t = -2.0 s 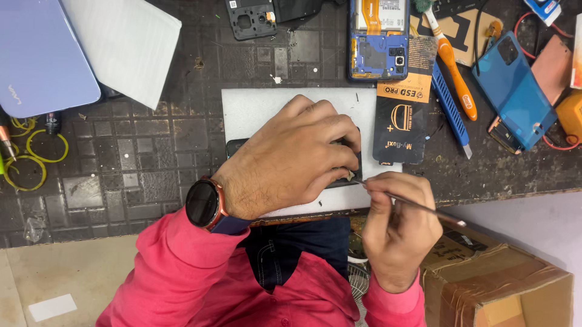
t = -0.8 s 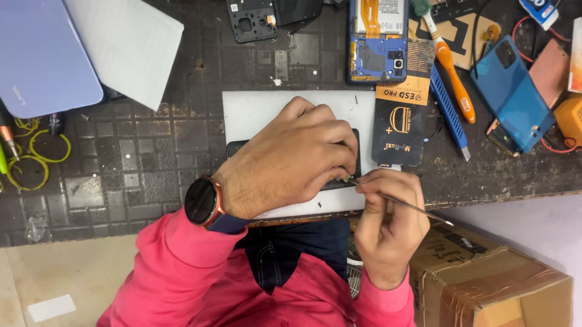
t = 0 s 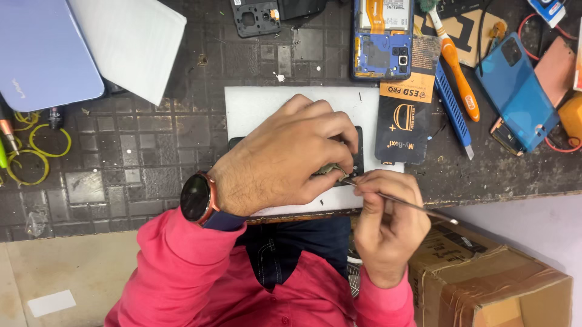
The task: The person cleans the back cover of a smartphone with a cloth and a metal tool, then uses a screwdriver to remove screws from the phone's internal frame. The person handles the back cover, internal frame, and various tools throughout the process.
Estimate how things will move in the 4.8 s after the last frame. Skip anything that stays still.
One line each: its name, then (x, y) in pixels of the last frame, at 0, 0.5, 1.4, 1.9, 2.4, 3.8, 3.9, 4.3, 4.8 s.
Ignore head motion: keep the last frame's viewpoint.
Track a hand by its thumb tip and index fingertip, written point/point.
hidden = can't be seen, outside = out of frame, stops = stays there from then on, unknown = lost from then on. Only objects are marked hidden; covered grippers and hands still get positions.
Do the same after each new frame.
thin metal tool: (400, 202) (391, 212) (436, 201) (422, 194) (405, 199) (416, 199) (409, 198) (399, 202) (389, 207)
olive green cloth: (329, 169) (330, 169) (343, 167) (345, 173) (344, 173) (333, 171) (326, 172) stops
left hand: (338, 179)/(338, 175) (337, 180)/(340, 176) (353, 176)/(351, 171) (347, 177)/(346, 175) (345, 180)/(348, 176) (344, 180)/(345, 177) (334, 179)/(337, 178) stops
right hand: (368, 181)/(369, 179) (362, 184)/(364, 182) (392, 183)/(393, 183) (388, 179)/(388, 177) (381, 179)/(381, 178) (380, 179)/(378, 182) (374, 180)/(374, 181) (365, 182)/(366, 181) (364, 179)/(363, 180)

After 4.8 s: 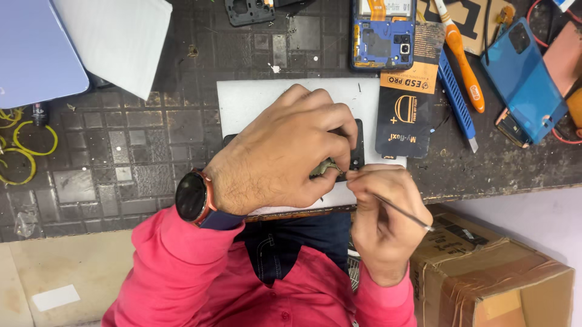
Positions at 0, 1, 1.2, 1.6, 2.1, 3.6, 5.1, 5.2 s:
thin metal tool: (391, 203) (391, 203) (395, 201) (398, 196) (406, 202) (412, 203) (397, 204) (404, 202)
right hand: (365, 175)/(364, 176) (363, 176)/(361, 178) (363, 177)/(362, 178) (369, 176)/(365, 178) (370, 179)/(370, 179) (377, 177)/(375, 179) (370, 183)/(365, 183) (369, 181)/(365, 182)

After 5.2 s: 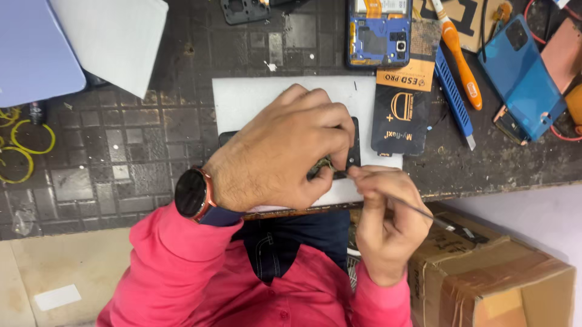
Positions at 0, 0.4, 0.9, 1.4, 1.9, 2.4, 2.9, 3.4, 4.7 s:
thin metal tool: (399, 201) (389, 210) (390, 199) (393, 197) (399, 197) (398, 191) (426, 196) (415, 190) (471, 181)
left hand: (323, 173)/(328, 170) (323, 172)/(331, 168) (320, 176)/(323, 175) (320, 175)/(326, 174) (319, 177)/(324, 174) (319, 178)/(324, 177) (347, 175)/(349, 174) (346, 178)/(349, 174) (362, 185)/(365, 174)
right hand: (365, 180)/(361, 181) (362, 180)/(358, 181) (366, 180)/(359, 179) (360, 178)/(357, 177) (364, 179)/(359, 184) (363, 176)/(357, 178) (389, 179)/(387, 182) (382, 175)/(380, 174) (438, 182)/(430, 182)

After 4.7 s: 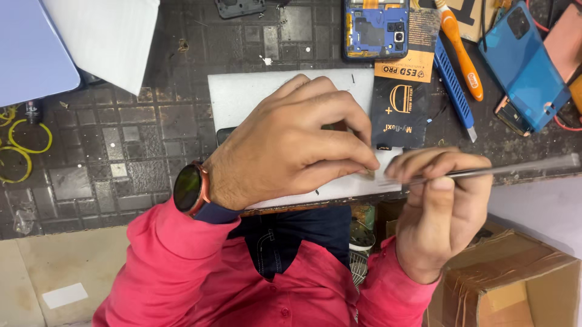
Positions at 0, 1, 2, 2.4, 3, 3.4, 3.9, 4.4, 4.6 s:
purple Samsung phone back cover: (289, 150) (294, 149) (234, 105) (257, 116) (247, 121) (229, 113) (171, 82) (180, 95) (184, 97)
thin metal tool: (477, 172) (505, 138) (401, 160) (400, 142) (418, 146) (418, 135) (431, 202) (305, 208) (365, 174)
olive green cloth: hidden (497, 116) (474, 93) stops
left hand: (363, 176)/(365, 164) (340, 186)/(355, 110) (149, 30)/outside (186, 32)/(299, 40) (163, 44)/(279, 31) (115, 16)/(267, 51) outside (47, 4)/(205, 3) (43, 1)/(209, 16)
right hand: (443, 173)/(434, 172) (502, 134)/(536, 129) (383, 148)/(405, 140) (375, 135)/(405, 127) (408, 121)/(425, 125) (416, 130)/(417, 124) (410, 145)/(419, 138) (323, 208)/(320, 191) (363, 173)/(363, 159)

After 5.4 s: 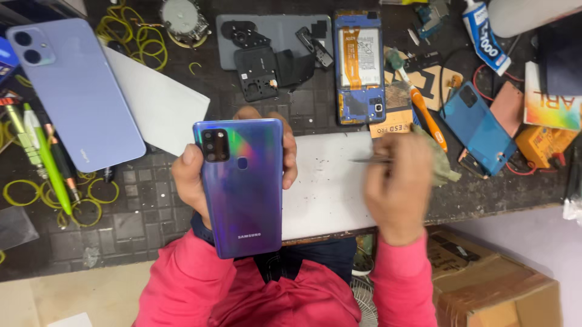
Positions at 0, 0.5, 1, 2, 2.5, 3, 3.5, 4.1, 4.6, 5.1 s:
purple Samsung phone back cover: (242, 187) (243, 184) (245, 195) (322, 192) (332, 183) (334, 189) (349, 184) (350, 167) (354, 171) (354, 187)
thin metal tool: (375, 161) (488, 165) (468, 201) (470, 202) (418, 216) (362, 232) (396, 208) (411, 212) (385, 220) (354, 226)
left hand: (182, 148)/(251, 138) (184, 149)/(251, 143) (184, 160)/(252, 148) (315, 157)/(319, 123) (302, 159)/(322, 128) (309, 153)/(328, 139) (318, 161)/(330, 156) (330, 182)/(335, 178) (333, 195)/(336, 182) (342, 266)/(363, 194)
right hand: (385, 155)/(382, 149) (473, 166)/(467, 164) (461, 181)/(444, 192) (460, 180)/(438, 192) (460, 193)/(453, 194) (349, 217)/(356, 220) (376, 206)/(364, 202) (399, 207)/(390, 201) (374, 214)/(380, 210) (346, 227)/(350, 218)

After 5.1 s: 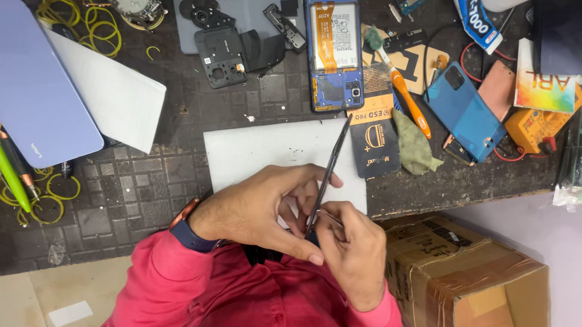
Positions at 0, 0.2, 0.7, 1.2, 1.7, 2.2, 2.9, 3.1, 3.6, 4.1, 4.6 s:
purple Samsung phone back cover: (327, 177) (323, 172) (293, 176) (298, 188) (309, 196) (289, 178) (285, 171) (285, 170) (309, 168) (392, 152) (367, 158)
thin metal tool: (331, 217) (329, 219) (372, 218) (338, 221) (336, 219) (363, 237) (401, 256) (392, 261) (365, 209) (397, 220) (373, 234)
left hand: (313, 261)/(338, 184) (317, 252)/(331, 189) (311, 249)/(329, 187) (310, 265)/(329, 202) (308, 279)/(327, 210) (302, 232)/(323, 185) (275, 207)/(318, 198) (279, 177)/(319, 196) (316, 210)/(320, 193) (321, 192)/(316, 181) (314, 185)/(309, 175)
right hand: (323, 218)/(327, 209) (318, 220)/(327, 216) (356, 212)/(350, 218) (330, 218)/(337, 209) (324, 218)/(332, 212) (360, 234)/(351, 237) (382, 235)/(372, 234) (365, 243)/(365, 254) (334, 210)/(333, 211) (370, 209)/(373, 205) (344, 214)/(357, 212)

